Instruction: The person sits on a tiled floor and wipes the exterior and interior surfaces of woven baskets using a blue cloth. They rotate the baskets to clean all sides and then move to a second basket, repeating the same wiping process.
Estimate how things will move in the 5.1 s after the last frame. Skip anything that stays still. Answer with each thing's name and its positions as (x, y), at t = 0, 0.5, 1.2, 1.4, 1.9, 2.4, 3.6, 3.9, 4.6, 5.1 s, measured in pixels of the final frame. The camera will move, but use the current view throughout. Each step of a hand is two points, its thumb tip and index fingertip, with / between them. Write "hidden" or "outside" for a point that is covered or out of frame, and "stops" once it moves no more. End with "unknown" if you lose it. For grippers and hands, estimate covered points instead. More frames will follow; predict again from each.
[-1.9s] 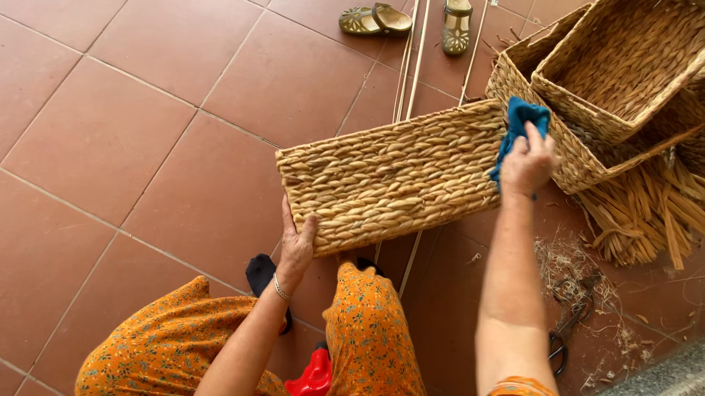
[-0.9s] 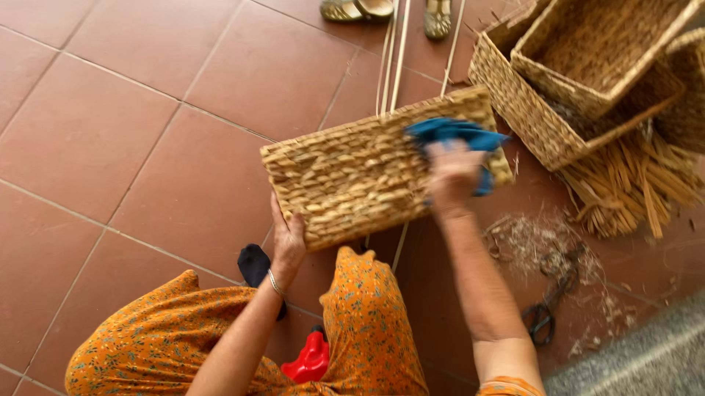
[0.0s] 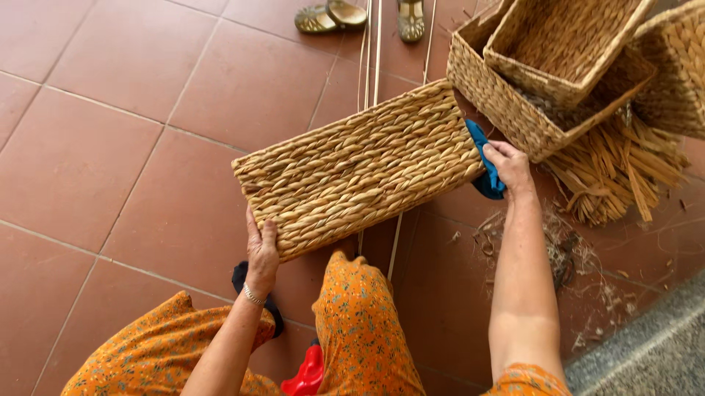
large rectangular woven basket: (358, 168) (305, 162) (248, 199) (239, 198) (243, 194) (251, 198) (228, 188) (226, 186) (198, 221) (218, 228)
blue cloth: (484, 160) (402, 153) (280, 191) (310, 114) (221, 175) (173, 244) (299, 111) (206, 256) (226, 214) (221, 207)
left hand: (267, 219)/(250, 200) (209, 225)/(206, 213) (125, 182)/(131, 191) (128, 190)/(138, 201) (131, 198)/(147, 209) (84, 219)/(144, 206) (96, 193)/(121, 206) (76, 199)/(100, 208) outside outside
right hand: (485, 146)/(484, 141) (407, 169)/(409, 145) (303, 215)/(286, 211) (311, 139)/(308, 134) (244, 193)/(226, 188) (189, 281)/(167, 271) (306, 142)/(296, 125) (234, 272)/(209, 269) (252, 231)/(219, 231) (241, 235)/(218, 230)

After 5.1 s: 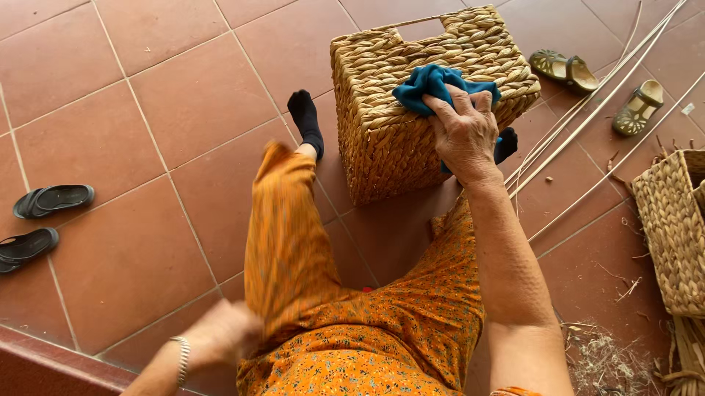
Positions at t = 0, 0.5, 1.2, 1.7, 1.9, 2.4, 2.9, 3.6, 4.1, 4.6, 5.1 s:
large rectangular woven basket: (424, 101) (419, 104) (417, 93) (441, 59) (436, 59) (399, 55) (387, 108) (397, 149) (404, 154) (399, 148) (399, 148)
blue cloth: (441, 88) (439, 91) (433, 91) (394, 87) (444, 70) (465, 148) (483, 139) (357, 158) (368, 163) (487, 145) (355, 132)
left hand: (248, 336)/(252, 332) (437, 289)/(444, 279) (377, 154)/(383, 81) (389, 116)/(389, 59) (391, 116)/(387, 57) (374, 47)/(346, 3) (319, 113)/(305, 112) (310, 180)/(306, 180) (310, 177)/(314, 183) (311, 172)/(309, 180) (310, 172)/(309, 175)
right hand: (430, 118)/(424, 102) (429, 117)/(424, 100) (438, 123)/(426, 103) (399, 111)/(391, 99) (441, 94)/(438, 81) (476, 144)/(484, 139) (480, 138)/(483, 132) (366, 180)/(355, 167) (373, 181)/(363, 166) (481, 163)/(476, 150) (363, 147)/(351, 140)

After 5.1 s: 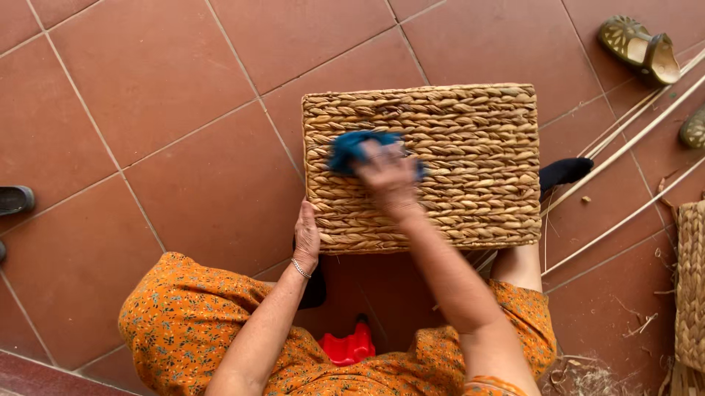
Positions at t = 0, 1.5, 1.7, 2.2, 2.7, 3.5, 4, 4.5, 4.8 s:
large rectangular woven basket: (422, 168) (428, 171) (425, 173) (443, 173) (393, 157) (435, 170) (416, 189) (436, 163) (435, 180)
blue cloth: (367, 152) (334, 225) (407, 235) (366, 231) (424, 227) (515, 221) (539, 177) (544, 234) (633, 248)
left hand: (307, 202)/(307, 191) (293, 209)/(321, 199) (299, 209)/(319, 198) (308, 197)/(331, 192) (359, 185)/(353, 173) (333, 183)/(322, 164) (329, 138)/(315, 137) (279, 209)/(294, 175) (308, 215)/(289, 181)
right hand: (376, 174)/(361, 164) (339, 255)/(323, 238) (416, 263)/(397, 250) (377, 261)/(364, 245) unknown

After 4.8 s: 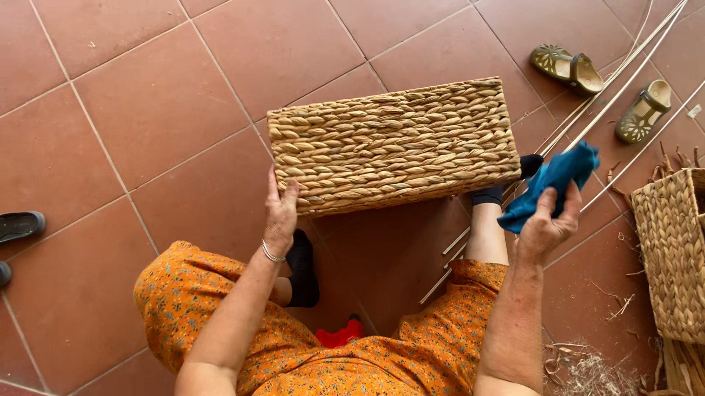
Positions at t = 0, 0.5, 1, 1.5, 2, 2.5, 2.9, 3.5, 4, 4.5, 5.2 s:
large rectangular woven basket: (393, 147) (391, 145) (386, 157) (405, 154) (398, 163) (392, 161) (398, 160) (385, 157) (389, 151) (380, 160) (397, 200)
blue cloth: (554, 181) (310, 190) (503, 119) (304, 157) (385, 122) (470, 126) (316, 199) (500, 138) (364, 175) (420, 146) (520, 134)
left hand: (292, 179)/(277, 162) (282, 205)/(281, 186) (303, 203)/(288, 184) (304, 206)/(291, 188) (292, 205)/(288, 183) (298, 203)/(285, 182) (277, 204)/(293, 185) (283, 204)/(281, 188) (283, 194)/(291, 190) (292, 131)/(269, 131) (311, 185)/(305, 173)
right hand: (540, 189)/(551, 175) (322, 210)/(308, 205) (490, 139)/(488, 126) (326, 181)/(308, 173) (385, 150)/(378, 143) (465, 152)/(457, 143) (335, 226)/(319, 218) (485, 167)/(481, 153) (382, 201)/(366, 195) (419, 170)/(410, 162) (512, 151)/(520, 137)

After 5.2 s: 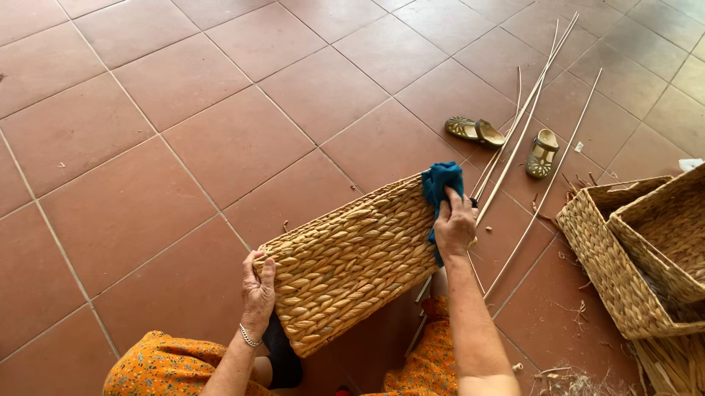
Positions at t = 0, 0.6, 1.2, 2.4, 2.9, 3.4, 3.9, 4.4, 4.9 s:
large rectangular woven basket: (352, 262) (368, 270) (378, 260) (334, 270) (334, 271) (338, 268) (345, 263) (342, 262) (348, 260)
blue cloth: (443, 187) (342, 222) (346, 224) (404, 301) (420, 243) (418, 240) (377, 304) (301, 316) (236, 304)
left hand: (269, 262)/(262, 252) (270, 262)/(276, 273) (309, 231)/(287, 245) (256, 296)/(235, 280) (252, 296)/(242, 275) (249, 289)/(241, 279) (247, 276)/(248, 278) (228, 285)/(251, 286) (273, 325)/(261, 317)
right hand: (441, 202)/(444, 190) (355, 242)/(337, 234) (362, 251)/(347, 239) (417, 315)/(402, 310) (421, 262)/(419, 244) (420, 260)/(415, 241) (379, 317)/(369, 311) (315, 333)/(298, 327) (265, 328)/(246, 313)

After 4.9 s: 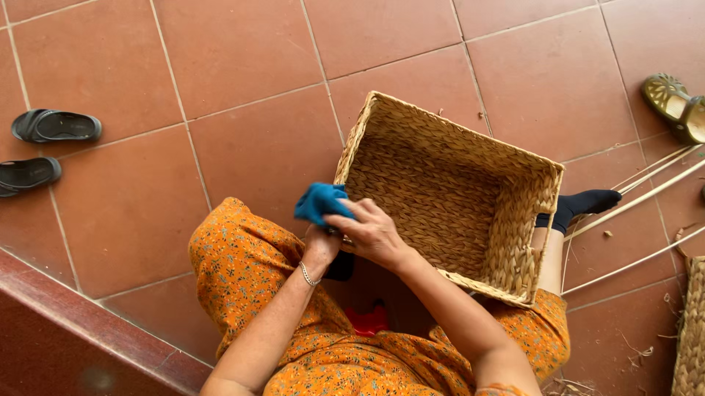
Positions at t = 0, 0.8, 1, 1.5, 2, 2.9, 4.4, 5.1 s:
blue cloth: (323, 205) (340, 169) (383, 99) (522, 137) (394, 102) (358, 239) (411, 255) (489, 273)
left hand: (342, 225)/(332, 209) (335, 232)/(334, 214) (333, 235)/(330, 204) (331, 234)/(324, 197) (328, 238)/(328, 195) (339, 203)/(326, 184) (341, 193)/(333, 182) (382, 242)/(375, 214)
right hand: (343, 241)/(331, 221) (358, 188)/(336, 184) (390, 121)/(371, 105) (523, 159)/(519, 134) (404, 137)/(388, 111) (366, 267)/(360, 236) (407, 252)/(411, 255) (485, 268)/(483, 259)

